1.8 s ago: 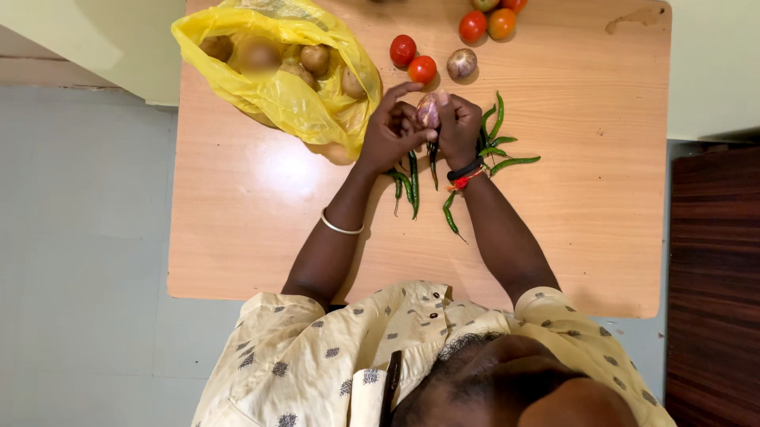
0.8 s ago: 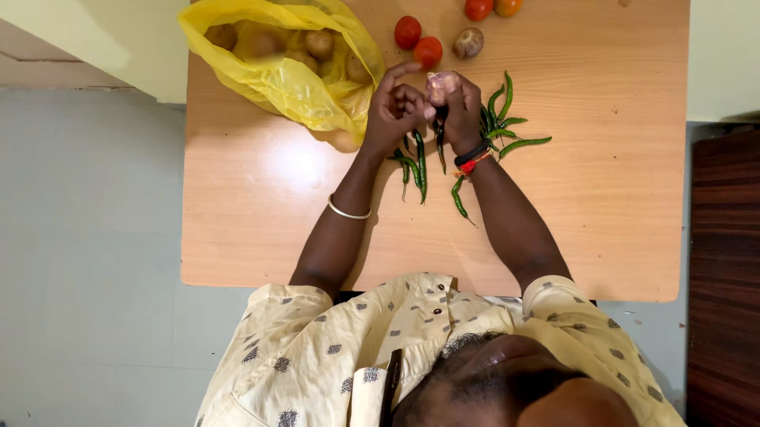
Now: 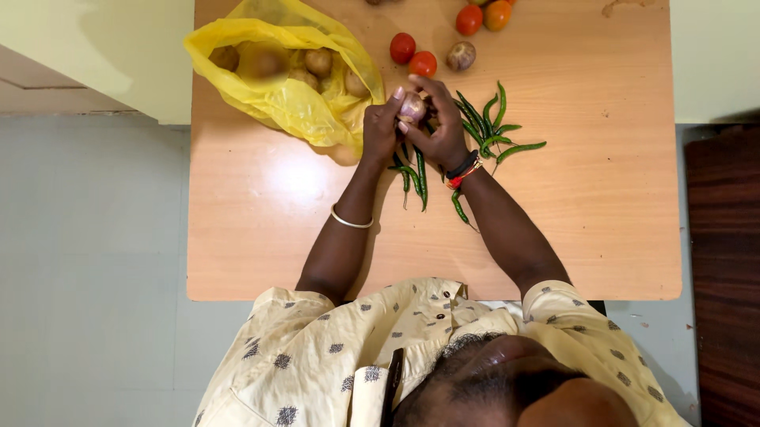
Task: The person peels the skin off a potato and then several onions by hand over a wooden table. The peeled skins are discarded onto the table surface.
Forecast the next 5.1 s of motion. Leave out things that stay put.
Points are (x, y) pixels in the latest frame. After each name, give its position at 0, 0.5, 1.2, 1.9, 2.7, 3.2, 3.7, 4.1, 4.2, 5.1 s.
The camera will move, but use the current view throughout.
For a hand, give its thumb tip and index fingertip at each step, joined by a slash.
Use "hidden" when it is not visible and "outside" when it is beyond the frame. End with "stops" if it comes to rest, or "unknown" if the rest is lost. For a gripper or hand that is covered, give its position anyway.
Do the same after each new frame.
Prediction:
purple onion: (412, 108) (438, 115) (421, 116) (437, 125) (403, 124) (439, 117) (399, 119) (435, 119) (448, 116) (390, 112)
left hand: (396, 90)/(414, 112) (439, 141)/(431, 94) (414, 114)/(421, 129) (422, 121)/(428, 113) (387, 107)/(410, 133) (429, 143)/(420, 108) (386, 106)/(403, 136) (411, 120)/(413, 141) (426, 131)/(421, 122) (369, 101)/(394, 133)
right hand: (403, 126)/(414, 82) (448, 96)/(438, 112) (436, 118)/(440, 85) (434, 122)/(436, 119) (403, 149)/(418, 97) (445, 107)/(437, 115) (407, 139)/(424, 96) (435, 111)/(436, 110) (461, 100)/(444, 117) (402, 134)/(421, 94)

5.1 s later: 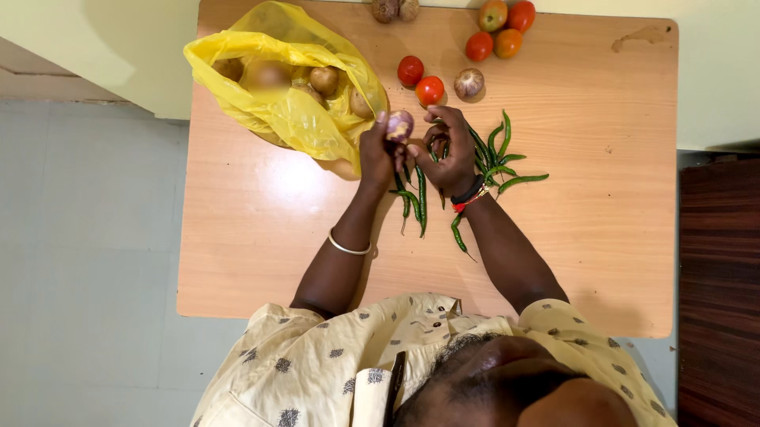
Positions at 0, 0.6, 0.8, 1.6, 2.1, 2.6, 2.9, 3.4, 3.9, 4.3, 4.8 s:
purple onion: (399, 126) (452, 129) (445, 137) (440, 135) (443, 139) (397, 124) (410, 132) (432, 131) (413, 127) (395, 126) (439, 124)
left hand: (379, 114)/(401, 145) (444, 158)/(438, 118) (446, 158)/(442, 119) (424, 134)/(426, 144) (444, 162)/(438, 121) (374, 110)/(399, 141) (393, 114)/(412, 141) (431, 140)/(419, 131) (413, 128)/(413, 124) (398, 126)/(397, 123) (434, 149)/(420, 112)
right hand: (411, 148)/(431, 110) (461, 112)/(453, 108) (459, 118)/(447, 111) (441, 126)/(443, 121) (467, 121)/(442, 133) (438, 128)/(433, 121) (410, 155)/(427, 111) (439, 120)/(438, 130) (435, 130)/(438, 110) (400, 152)/(414, 108) (456, 113)/(435, 126)

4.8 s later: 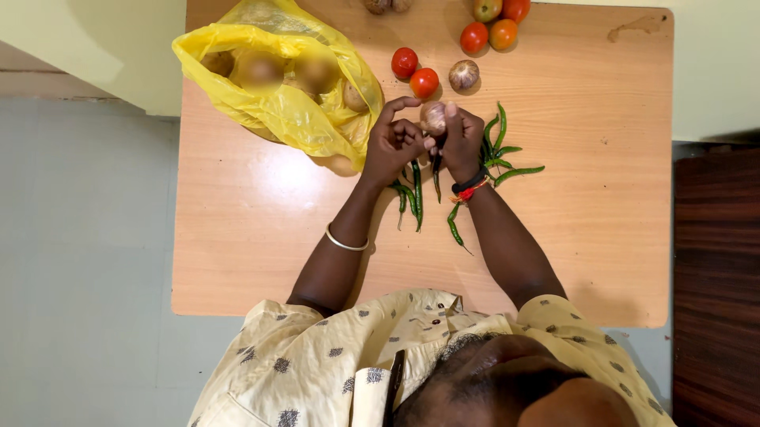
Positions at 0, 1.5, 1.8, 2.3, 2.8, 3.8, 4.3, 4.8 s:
purple onion: (435, 117) (436, 117) (431, 125) (381, 116) (405, 129) (412, 184) (412, 184) hidden
left hand: (429, 143)/(415, 106) (428, 136)/(418, 120) (435, 149)/(425, 107) (356, 107)/(391, 110) (390, 110)/(403, 140) (408, 125)/(407, 139) (409, 126)/(407, 127) (450, 272)/(467, 253)
right hand: (451, 107)/(430, 120) (443, 112)/(440, 126) (438, 117)/(437, 131) (418, 135)/(424, 115) (401, 149)/(418, 103) (415, 119)/(415, 123) (418, 121)/(423, 118) (433, 111)/(435, 116)

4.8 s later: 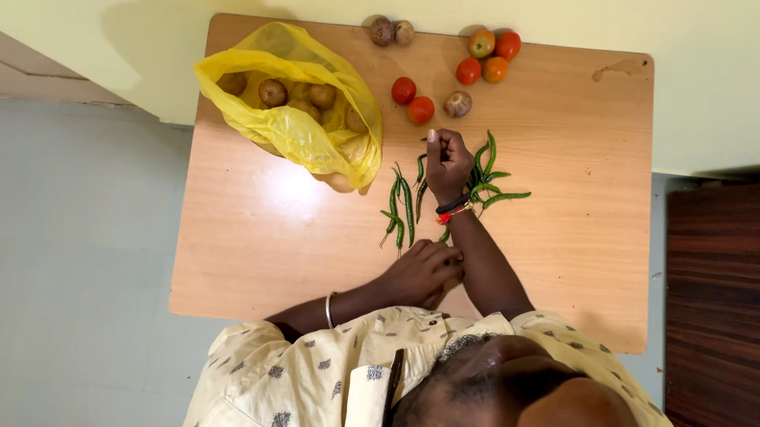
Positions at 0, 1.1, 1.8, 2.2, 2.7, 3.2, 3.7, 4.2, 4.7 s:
purple onion: hidden (409, 144) (409, 157) (435, 154) (417, 152) (396, 149) (414, 148) (425, 150) (379, 138)
left hand: (443, 290)/(460, 271) (410, 147)/(413, 128) (391, 140)/(412, 166) (431, 176)/(427, 138) (420, 167)/(410, 154) (374, 140)/(399, 162) (392, 140)/(402, 174) (431, 176)/(418, 132) (359, 134)/(393, 148)
right hand: (432, 136)/(434, 140) (426, 143)/(428, 122) (403, 169)/(414, 142) (442, 141)/(436, 155) (425, 161)/(432, 133) (400, 180)/(417, 130) (410, 163)/(421, 135) (439, 143)/(429, 158) (407, 161)/(422, 129)

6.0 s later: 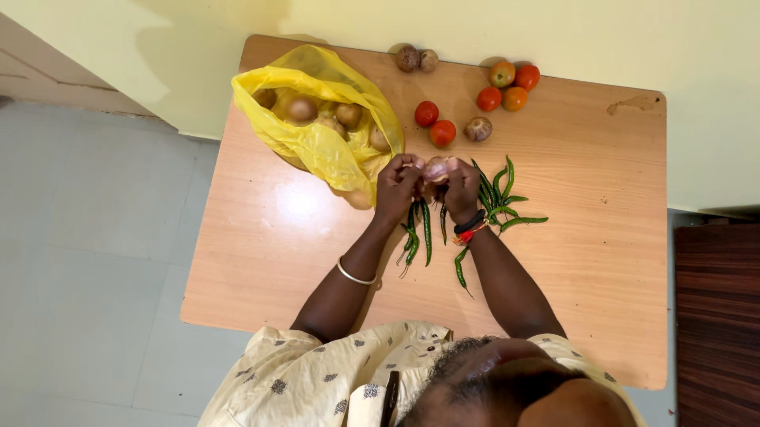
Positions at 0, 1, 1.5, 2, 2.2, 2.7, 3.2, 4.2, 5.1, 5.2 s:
purple onion: (438, 170) (342, 141) (357, 140) stops
brownish purple onion: (407, 58) (407, 58) hidden hidden hidden (433, 88) (445, 165) (434, 165) (400, 165) (407, 169)
left hand: (419, 165)/(421, 163) (338, 150)/(385, 130) (361, 150)/(381, 136) (370, 150)/(384, 136) (382, 149)/(401, 152) (422, 159)/(406, 138) (443, 188)/(441, 150) (415, 163)/(422, 189) (378, 152)/(412, 168) (387, 151)/(415, 172)
right hand: (453, 161)/(434, 171) (456, 160)/(434, 179) (440, 161)/(439, 176) (401, 87)/(416, 84) (407, 85)/(411, 78) (424, 93)/(439, 78) (453, 164)/(454, 154) (429, 176)/(438, 160) (417, 188)/(438, 153) (413, 191)/(426, 157)

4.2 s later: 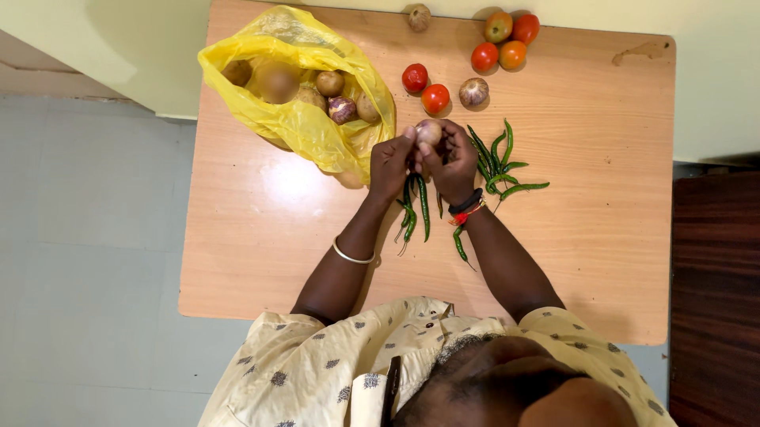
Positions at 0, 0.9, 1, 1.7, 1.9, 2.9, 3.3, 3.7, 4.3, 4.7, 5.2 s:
brownish purple onion: (429, 133) (393, 134) (400, 139) (443, 145) (427, 132) (459, 132) (428, 132) (416, 142) (447, 150) (390, 134) (439, 144)
left hand: (409, 131)/(418, 159) (370, 121)/(406, 137) (379, 120)/(409, 142) (444, 163)/(447, 128) (431, 148)/(423, 126) (448, 162)/(439, 124) (425, 136)/(426, 130) (400, 126)/(418, 149) (445, 165)/(445, 136) (368, 123)/(398, 146) (413, 134)/(421, 163)
right hand: (424, 145)/(433, 127) (412, 158)/(432, 119) (408, 162)/(420, 124) (451, 139)/(440, 149) (446, 145)/(441, 151) (471, 122)/(452, 122) (442, 140)/(442, 113) (411, 159)/(423, 127) (465, 132)/(444, 149) (421, 154)/(437, 127) (433, 146)/(440, 136)

